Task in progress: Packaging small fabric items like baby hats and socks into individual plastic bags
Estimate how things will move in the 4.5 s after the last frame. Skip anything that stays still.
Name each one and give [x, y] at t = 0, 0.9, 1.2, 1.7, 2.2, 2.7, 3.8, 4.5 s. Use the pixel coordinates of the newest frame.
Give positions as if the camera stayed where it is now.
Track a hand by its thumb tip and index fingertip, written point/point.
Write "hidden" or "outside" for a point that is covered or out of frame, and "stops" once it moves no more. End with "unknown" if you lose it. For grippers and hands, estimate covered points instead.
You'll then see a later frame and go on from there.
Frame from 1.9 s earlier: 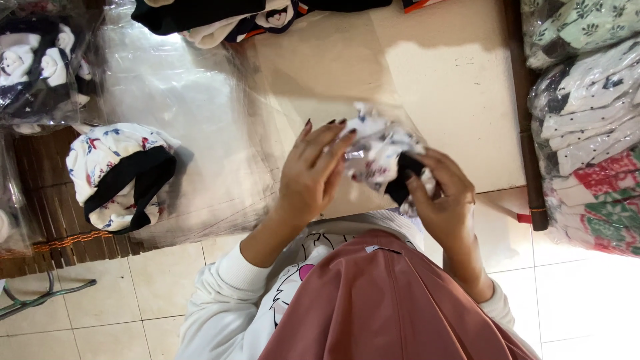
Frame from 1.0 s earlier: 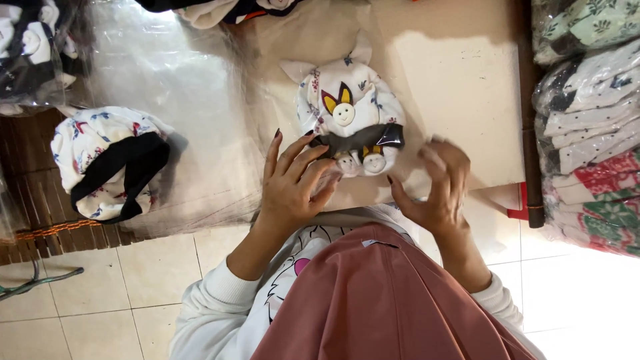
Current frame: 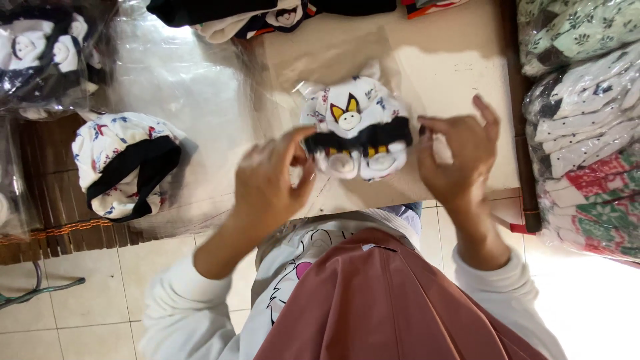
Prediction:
white floral baby hat and booties set: [355, 125] [345, 95] [346, 98] [351, 83] [360, 94] [353, 99] [353, 103] [353, 111]
clear plastic bag: [348, 108] [354, 119] [351, 122] [357, 100] [361, 98] [355, 101] [354, 106] [354, 114]
left hand: [310, 159]/[314, 126] [295, 173]/[292, 153] [311, 170]/[311, 165] [294, 144]/[297, 137] [299, 160]/[305, 145] [329, 158]/[324, 120] [319, 128]/[294, 96] [322, 130]/[306, 103]
right hand: [430, 129]/[420, 122] [432, 129]/[423, 127] [416, 138]/[413, 136] [437, 109]/[433, 106] [436, 129]/[435, 126] [365, 168]/[363, 117] [357, 145]/[369, 92] [355, 153]/[367, 96]

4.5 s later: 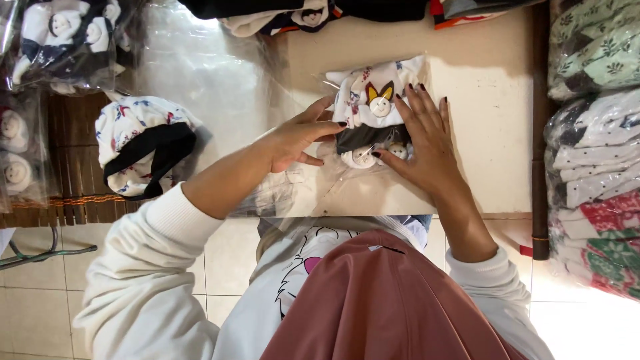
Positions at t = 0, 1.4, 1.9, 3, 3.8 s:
white floral baby hat and booties set: [378, 112] [280, 87] [14, 35] [28, 40] [44, 31]
clear plastic bag: [378, 115] [280, 93] [16, 39] [31, 46] [49, 36]
clear plastic bag: hidden hidden [282, 136] [282, 136] [311, 153]
left hand: [345, 128]/[331, 99] [206, 124]/[216, 115] [37, 62]/[50, 65] [63, 78]/outside [235, 154]/[220, 129]
right hand: [374, 154]/[394, 98] [400, 158]/[410, 128] [391, 155]/[391, 140] [384, 151]/[386, 137] [329, 216]/[323, 172]

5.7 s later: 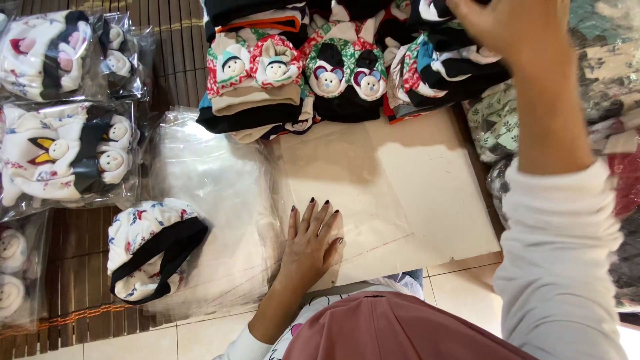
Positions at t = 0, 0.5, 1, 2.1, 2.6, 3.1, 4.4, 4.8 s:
pink striped baby hat with ears: hidden hidden hidden [338, 185] [347, 193] [351, 188] [348, 181] [352, 175]
pair of snowman baby booties: hidden hidden hidden [344, 207] [334, 205] [338, 190] [349, 204] [340, 198]
round white insert: hidden hidden hidden hidden [417, 169] [437, 182] [377, 215] [349, 200]
left hand: [339, 239]/[337, 214] [339, 238]/[337, 211] [338, 234]/[334, 204] [333, 227]/[331, 208] [336, 220]/[331, 205] [344, 201]/[335, 191] [353, 225]/[344, 192] [337, 220]/[321, 186]

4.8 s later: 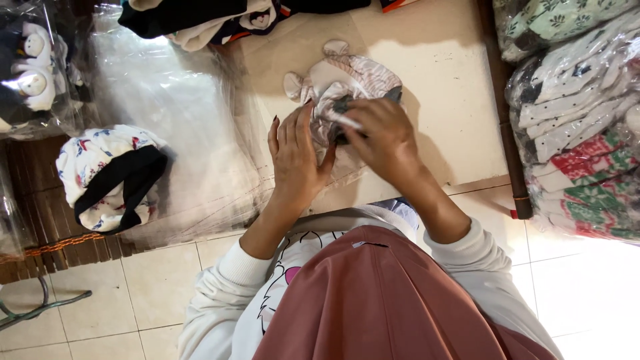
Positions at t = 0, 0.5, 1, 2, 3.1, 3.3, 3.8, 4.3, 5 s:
clear plastic bag: [315, 120] [315, 120] [315, 120] [315, 120] [315, 120] [315, 120] [315, 120] [317, 115] [327, 111]
pink striped baby hat with ears: [350, 85] [339, 79] [344, 85] [340, 91] [320, 104] [308, 105] [386, 77] [446, 93] [363, 194]
pair of snowman baby booties: [335, 118] [366, 120] [360, 127] [349, 141] [348, 147] [341, 148] [412, 135] [459, 157] [424, 205]
round white insert: [345, 120] [405, 103] hidden hidden hidden hidden hidden hidden hidden
left hand: [333, 145]/[309, 103] [342, 115]/[331, 115] [344, 128]/[338, 123] [329, 143]/[336, 122] [328, 146]/[333, 120] [328, 137]/[327, 110] [336, 176]/[331, 155] [320, 149]/[319, 134] [310, 154]/[317, 124]
right hand: [347, 127]/[346, 116] [392, 124]/[406, 129] [338, 148]/[338, 136] [351, 152]/[347, 144] [349, 131]/[353, 97] [336, 165]/[336, 123] [415, 116]/[429, 92] [474, 141]/[492, 122] [413, 207]/[408, 184]

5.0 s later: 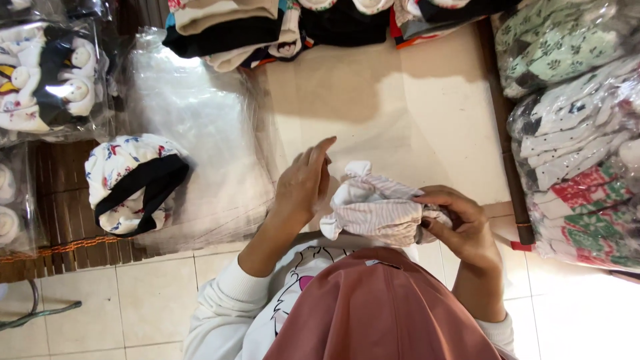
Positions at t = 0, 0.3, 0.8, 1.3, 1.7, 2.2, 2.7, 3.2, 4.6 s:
clear plastic bag: [345, 130] [349, 128] [341, 128] [329, 125] [330, 126] [318, 131] [318, 131] [318, 131] [334, 127]
pink striped baby hat with ears: [375, 208] [364, 209] [382, 166] [335, 131] [340, 136] [323, 137] [323, 137] [323, 137] [339, 136]
pair of snowman baby booties: [432, 222] [423, 217] [415, 193] [362, 181] [352, 187] [335, 187] [335, 187] [335, 187] [347, 185]
left hand: [325, 168]/[334, 141] [323, 159]/[325, 125] [342, 176]/[350, 149] [345, 185]/[356, 178] [333, 194]/[340, 187] [301, 218]/[305, 180] [305, 193]/[309, 166] [329, 208]/[335, 180] [304, 185]/[298, 161]
right hand: [420, 224]/[417, 202] [414, 217]/[411, 196] [408, 186]/[410, 167] [354, 177]/[367, 150] [383, 186]/[410, 150] [385, 173]/[380, 149] [380, 175]/[381, 150] [387, 171]/[382, 155] [393, 171]/[389, 159]

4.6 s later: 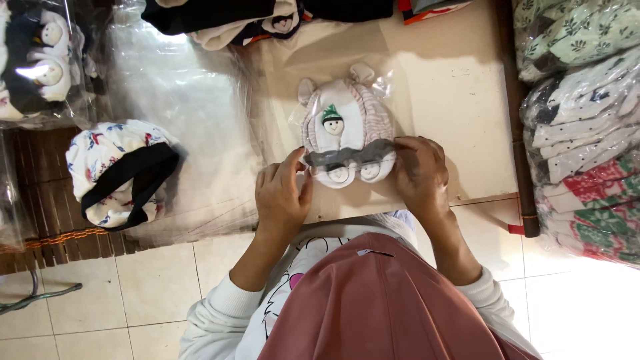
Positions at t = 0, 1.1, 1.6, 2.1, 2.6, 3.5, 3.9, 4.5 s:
clear plastic bag: [340, 110] [348, 120] [341, 125] [357, 83] [354, 109] [360, 116] [357, 119] [354, 124]
pink striped baby hat with ears: [345, 120] [344, 88] [343, 95] [354, 62] [352, 97] [360, 105] [358, 101] [354, 112]
pair of snowman baby booties: [353, 172] [340, 143] [340, 148] [350, 93] [349, 145] [354, 153] [350, 154] [347, 154]
left hand: [308, 171]/[301, 146] [279, 177]/[288, 167] [302, 175]/[302, 169] [288, 121]/[285, 113] [294, 168]/[291, 149] [353, 159]/[341, 117] [339, 158]/[308, 109] [293, 150]/[312, 150]
right hand: [401, 157]/[398, 144] [440, 148]/[429, 141] [409, 151]/[407, 146] [438, 106]/[440, 98] [424, 151]/[430, 130] [363, 153]/[369, 109] [351, 178]/[369, 110] [356, 169]/[362, 129]

